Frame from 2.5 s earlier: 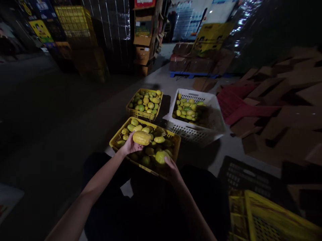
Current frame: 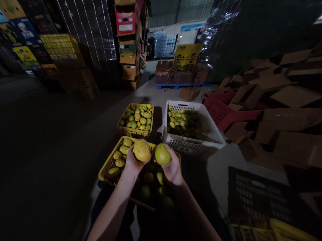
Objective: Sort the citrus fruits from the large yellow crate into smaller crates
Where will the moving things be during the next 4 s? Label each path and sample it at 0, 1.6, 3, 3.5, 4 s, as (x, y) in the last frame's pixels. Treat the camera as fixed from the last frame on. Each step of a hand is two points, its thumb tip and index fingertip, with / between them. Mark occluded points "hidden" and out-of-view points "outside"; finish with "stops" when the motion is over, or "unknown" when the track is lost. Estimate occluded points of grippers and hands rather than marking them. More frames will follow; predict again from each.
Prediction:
deep yellow oblong fruit: (142, 150) (144, 151) (147, 159) hidden hidden
yellow-green round fruit: hidden (164, 154) hidden (145, 144) (140, 141)

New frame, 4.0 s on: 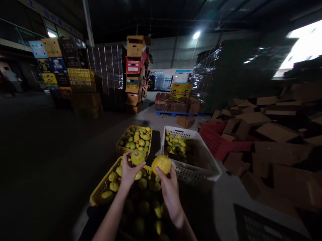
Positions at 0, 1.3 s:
left hand: (144, 161)/(133, 153) (137, 156)/(143, 153)

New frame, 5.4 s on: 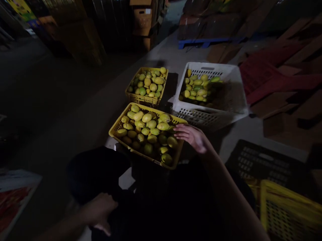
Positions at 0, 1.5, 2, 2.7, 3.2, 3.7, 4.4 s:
large yellow oblong fruit: (163, 126) (157, 119) (173, 113) (189, 107) (177, 111) (173, 114) (169, 120)
yellow-green oval fruit: hidden hidden hidden (140, 107) (149, 105) (154, 113) (150, 116)
left hand: (112, 236)/(112, 215) (140, 111)/(141, 120) (146, 146)/(147, 137) (133, 99)/(145, 105) (144, 101)/(152, 97) (149, 100)/(158, 100) (146, 100)/(154, 100)
right hand: (181, 126)/(177, 127) (158, 112)/(154, 114) (173, 112)/(174, 106) (202, 108)/(186, 102) (193, 100)/(177, 101) (186, 104)/(178, 108) (178, 111)/(168, 111)

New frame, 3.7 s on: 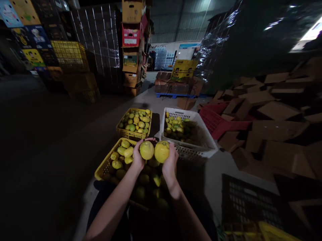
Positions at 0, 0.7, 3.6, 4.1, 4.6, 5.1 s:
large yellow oblong fruit: (162, 151) (160, 157) hidden (168, 154) (172, 159) (159, 156)
yellow-green oval fruit: (146, 150) (143, 153) (140, 144) (148, 155) (153, 165) (144, 152)
left hand: (142, 138)/(148, 138) (140, 138)/(146, 139) (149, 148)/(139, 136) (154, 166)/(148, 144) (162, 181)/(154, 152) (143, 141)/(148, 153)
right hand: (171, 143)/(165, 145) (167, 149)/(159, 149) unknown

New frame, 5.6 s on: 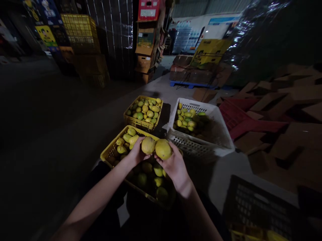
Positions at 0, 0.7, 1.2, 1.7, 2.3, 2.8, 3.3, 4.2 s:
large yellow oblong fruit: (163, 149) (163, 148) (167, 150) (169, 154) (172, 162) (172, 163) (170, 157) (168, 150)
yellow-green oval fruit: (148, 145) (144, 139) (144, 139) (143, 142) (145, 153) (144, 155) (145, 137) (146, 157)
left hand: (145, 136)/(152, 144) (141, 130)/(147, 133) (141, 130)/(146, 130) (142, 129)/(147, 130) (148, 136)/(150, 144) (150, 138)/(150, 147) (141, 130)/(149, 127) (144, 149)/(145, 152)

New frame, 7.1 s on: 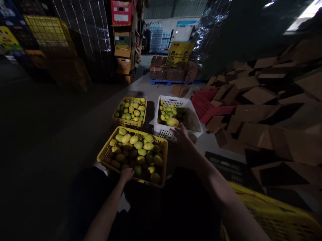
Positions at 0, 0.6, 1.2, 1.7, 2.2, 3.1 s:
green round fruit: (142, 152) (142, 152) (142, 152) (141, 142) (163, 135) (172, 128)
left hand: (133, 171)/(133, 174) (133, 171)/(133, 171) (135, 172)/(134, 172) (134, 171)/(134, 171) (133, 172)/(133, 173) (132, 129)/(131, 131)
right hand: (178, 123)/(175, 121) (144, 154)/(145, 153) unknown

